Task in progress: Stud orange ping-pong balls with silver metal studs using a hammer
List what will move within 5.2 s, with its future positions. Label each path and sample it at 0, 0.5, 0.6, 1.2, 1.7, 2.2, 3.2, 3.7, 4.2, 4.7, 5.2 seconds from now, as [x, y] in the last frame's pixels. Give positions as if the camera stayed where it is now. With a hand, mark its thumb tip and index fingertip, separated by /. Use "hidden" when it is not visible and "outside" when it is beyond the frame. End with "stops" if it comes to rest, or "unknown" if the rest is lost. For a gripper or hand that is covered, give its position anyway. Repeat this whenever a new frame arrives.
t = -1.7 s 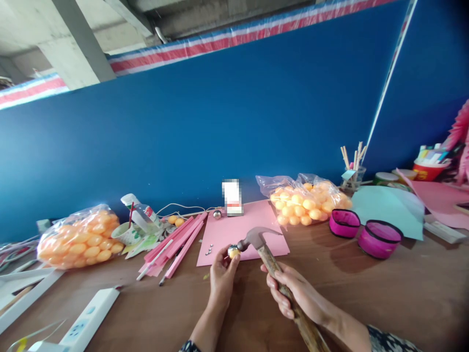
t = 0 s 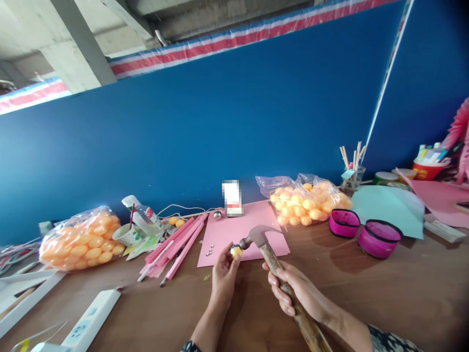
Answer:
orange ping-pong ball with silver metal cap: [236, 251] [235, 253] [235, 253] [238, 254] [236, 252] [235, 252] [233, 250] [234, 252] [236, 252] [235, 253] [227, 251]
claw hammer with wooden handle: [286, 287] [286, 288] [287, 288] [286, 288] [286, 288] [288, 286] [293, 286] [344, 283] [344, 274] stops
left hand: [240, 255]/[233, 242] [239, 254]/[232, 242] [239, 255]/[233, 243] [242, 256]/[235, 243] [241, 256]/[232, 241] [239, 254]/[233, 244] [234, 251]/[231, 242] [237, 254]/[234, 244] [239, 255]/[234, 244] [238, 254]/[233, 244] [229, 252]/[223, 244]
right hand: [276, 266]/[269, 268] [277, 267]/[269, 268] [277, 266]/[270, 268] [277, 267]/[269, 268] [276, 267]/[269, 268] [277, 266]/[270, 267] [283, 255]/[274, 262] [315, 277]/[304, 262] [308, 265]/[301, 257] [281, 273]/[270, 260] [247, 266]/[240, 266]

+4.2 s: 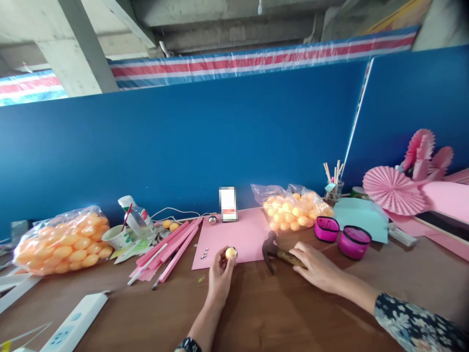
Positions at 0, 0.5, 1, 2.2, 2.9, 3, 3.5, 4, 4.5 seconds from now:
left hand: [235, 256]/[230, 247] [234, 255]/[229, 247] [225, 254]/[219, 247] [236, 258]/[232, 246] [231, 255]/[235, 252] [231, 255]/[236, 251] [238, 259]/[235, 247] stops
right hand: [297, 266]/[291, 259] [273, 272]/[264, 260] [241, 268]/[235, 268] [240, 262]/[237, 250] stops

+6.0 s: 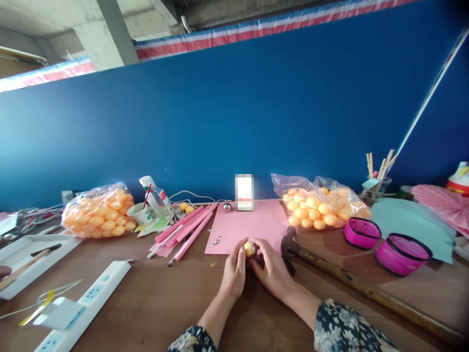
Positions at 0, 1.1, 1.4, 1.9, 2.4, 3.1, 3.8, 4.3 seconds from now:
left hand: [244, 248]/[248, 239] [252, 252]/[254, 244] stops

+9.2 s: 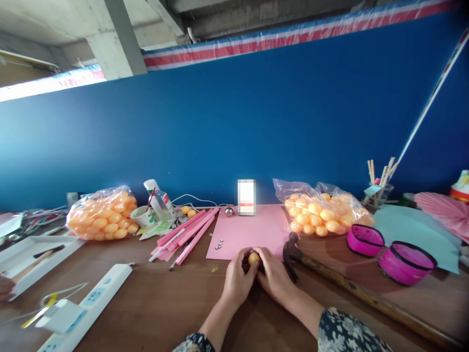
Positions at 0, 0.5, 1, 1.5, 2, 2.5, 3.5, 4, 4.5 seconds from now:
left hand: [255, 262]/[255, 250] [254, 258]/[254, 247] [255, 258]/[251, 246] [251, 256]/[247, 244] [253, 260]/[250, 244] [250, 255]/[249, 245] [254, 257]/[252, 249] [255, 258]/[250, 246] [256, 260]/[254, 250]
right hand: [259, 268]/[251, 251] [259, 265]/[253, 247] [261, 262]/[249, 248] [260, 255]/[255, 243] [257, 256]/[253, 247] [257, 259]/[253, 243] [256, 264]/[253, 248] stops

